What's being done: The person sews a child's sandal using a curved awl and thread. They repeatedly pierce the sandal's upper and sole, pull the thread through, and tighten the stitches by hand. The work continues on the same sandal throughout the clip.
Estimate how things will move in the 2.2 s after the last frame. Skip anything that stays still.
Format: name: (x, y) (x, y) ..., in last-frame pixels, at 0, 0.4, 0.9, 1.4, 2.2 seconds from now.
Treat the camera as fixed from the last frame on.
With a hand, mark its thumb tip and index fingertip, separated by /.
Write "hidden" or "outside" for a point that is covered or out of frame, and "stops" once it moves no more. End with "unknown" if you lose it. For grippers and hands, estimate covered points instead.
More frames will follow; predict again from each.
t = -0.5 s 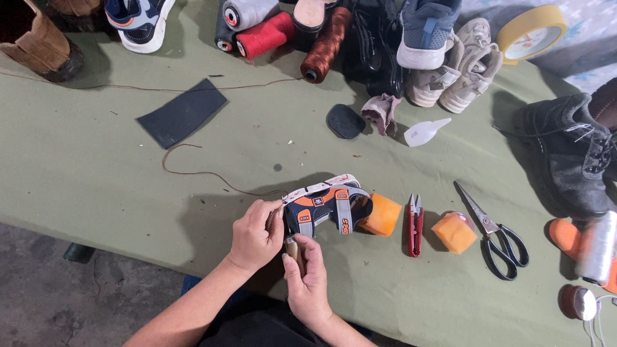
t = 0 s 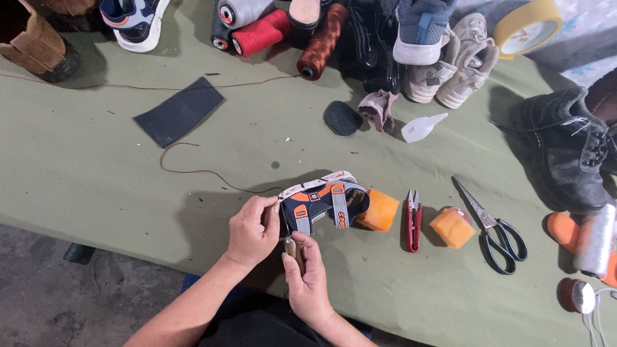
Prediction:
navy and orange child's sandal: (323, 202) (321, 198) (326, 186) (329, 160) (321, 173)
wooden-handled awl: (291, 249) (294, 245) (300, 221) (300, 183) (323, 260)
brown sewing thread: (202, 172) (204, 170) (202, 165) (202, 165) (272, 193)
left hand: (273, 206)/(275, 202) (273, 204)/(277, 201) (277, 193)/(275, 181) (286, 146)/(284, 147) (271, 193)/(279, 187)
right hand: (287, 256)/(289, 238) (291, 256)/(293, 233) (296, 230)/(296, 211) (297, 184)/(297, 172) (315, 269)/(317, 241)

